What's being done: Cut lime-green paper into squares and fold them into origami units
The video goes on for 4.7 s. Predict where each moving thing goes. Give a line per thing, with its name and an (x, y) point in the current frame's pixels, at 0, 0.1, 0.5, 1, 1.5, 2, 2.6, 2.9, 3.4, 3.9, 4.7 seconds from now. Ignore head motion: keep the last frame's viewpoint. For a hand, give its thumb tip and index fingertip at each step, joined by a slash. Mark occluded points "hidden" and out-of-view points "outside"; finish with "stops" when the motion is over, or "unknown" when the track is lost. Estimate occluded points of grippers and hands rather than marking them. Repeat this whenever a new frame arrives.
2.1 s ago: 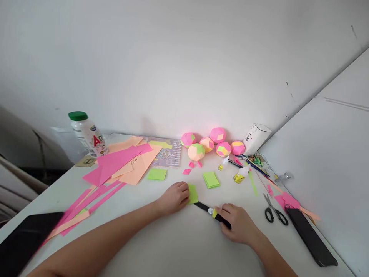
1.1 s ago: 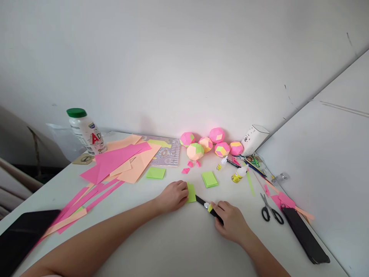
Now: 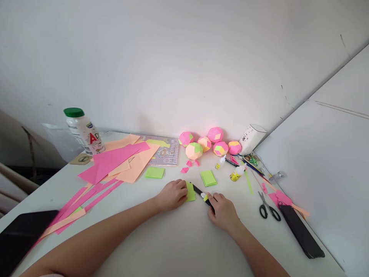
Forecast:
black and yellow utility knife: (205, 198) (205, 197) (206, 196) (210, 198) (209, 203) (209, 203) (211, 207) (211, 207) (211, 207) (211, 208) (207, 207)
left hand: (185, 194)/(182, 199) (185, 195)/(183, 198) (185, 196)/(187, 195) (185, 195)/(184, 195) (182, 197)/(188, 193) (184, 200)/(188, 192) (185, 196)/(184, 195) (185, 197)/(184, 195) (186, 198)/(184, 196) (184, 196)/(183, 197) (184, 196)/(181, 197)
right hand: (211, 206)/(206, 194) (211, 205)/(206, 193) (213, 205)/(207, 193) (217, 207)/(210, 194) (218, 211)/(209, 199) (219, 212)/(209, 199) (222, 214)/(210, 204) (222, 214)/(209, 204) (222, 214)/(209, 204) (222, 216)/(210, 205) (217, 215)/(207, 203)

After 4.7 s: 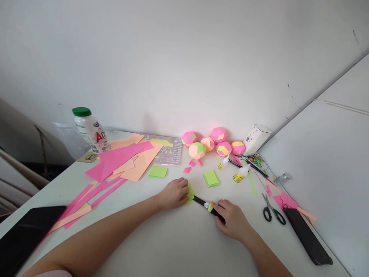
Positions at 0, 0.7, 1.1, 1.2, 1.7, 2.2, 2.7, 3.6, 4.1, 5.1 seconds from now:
black and yellow utility knife: (210, 208) (206, 201) (205, 198) (205, 197) (213, 203) stops
lime-green paper square: hidden hidden hidden hidden hidden hidden hidden (184, 191) (184, 184) (211, 180)
left hand: (187, 196)/(184, 197) (187, 197)/(184, 198) (187, 197)/(183, 198) (187, 197)/(184, 198) (188, 202)/(190, 191) (187, 192)/(186, 194) (187, 194)/(184, 194) (187, 197)/(185, 193) (185, 185)/(182, 188) (206, 183)/(206, 176)
right hand: (220, 217)/(210, 204) (214, 211)/(207, 199) (211, 207)/(205, 196) (210, 206)/(205, 195) (223, 211)/(214, 201) (223, 212)/(213, 202) (223, 212)/(213, 204) (221, 209)/(212, 199) (222, 211)/(212, 202) (222, 213)/(211, 203)

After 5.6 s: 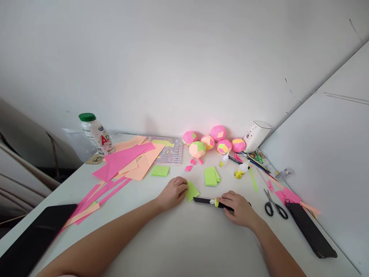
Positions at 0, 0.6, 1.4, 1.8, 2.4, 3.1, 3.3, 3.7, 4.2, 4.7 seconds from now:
left hand: (185, 190)/(189, 192) (188, 195)/(191, 193) (187, 194)/(185, 197) (189, 199)/(184, 198) (186, 194)/(184, 198) (185, 194)/(183, 197) (185, 193)/(183, 197) (187, 198)/(184, 197) (186, 195)/(184, 197) (188, 198)/(183, 198)

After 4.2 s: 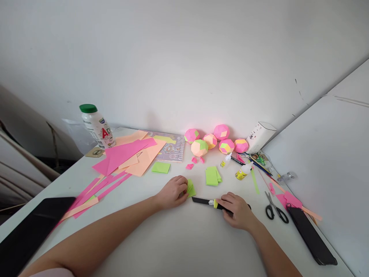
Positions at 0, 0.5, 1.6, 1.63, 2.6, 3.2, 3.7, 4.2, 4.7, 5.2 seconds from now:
left hand: (187, 193)/(184, 195) (188, 196)/(184, 196) (188, 196)/(184, 197) (188, 196)/(184, 197) (187, 196)/(184, 196) (188, 196)/(184, 196) (187, 196)/(186, 198) (190, 197)/(187, 202) stops

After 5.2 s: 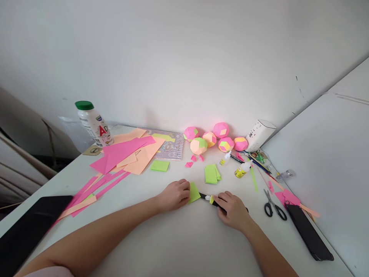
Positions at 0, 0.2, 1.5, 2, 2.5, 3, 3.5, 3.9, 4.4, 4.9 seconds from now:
black and yellow utility knife: (212, 200) (210, 198) (207, 193) (208, 190) (213, 196) (216, 204) stops
left hand: (188, 195)/(184, 201) (188, 196)/(183, 201) (188, 195)/(184, 201) (189, 196)/(185, 199) (187, 192)/(188, 193) (186, 190)/(190, 191) (188, 198)/(191, 191) (188, 197)/(190, 192) stops
right hand: (221, 207)/(212, 199) (220, 205)/(210, 196) (214, 201)/(207, 191) (215, 198)/(208, 188) (222, 203)/(213, 194) (227, 209)/(214, 202) stops

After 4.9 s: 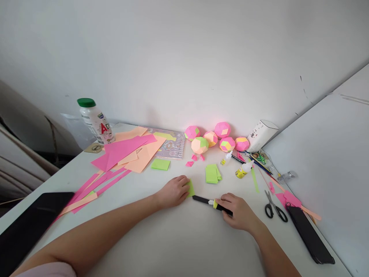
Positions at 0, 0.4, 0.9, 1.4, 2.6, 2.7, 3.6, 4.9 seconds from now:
black and yellow utility knife: (215, 204) (214, 204) (213, 206) (212, 204) (209, 199) (211, 203) (217, 208) (215, 208)
left hand: (188, 191)/(188, 193) (188, 192)/(187, 195) (188, 196)/(187, 199) (187, 197)/(185, 198) (187, 196)/(186, 198) (189, 198)/(187, 198) (186, 185)/(187, 188) (189, 194)/(186, 195)
right hand: (226, 211)/(214, 203) (225, 211)/(213, 203) (224, 213)/(212, 205) (222, 211)/(212, 202) (219, 208)/(209, 197) (221, 210)/(211, 200) (228, 213)/(215, 207) (227, 214)/(213, 207)

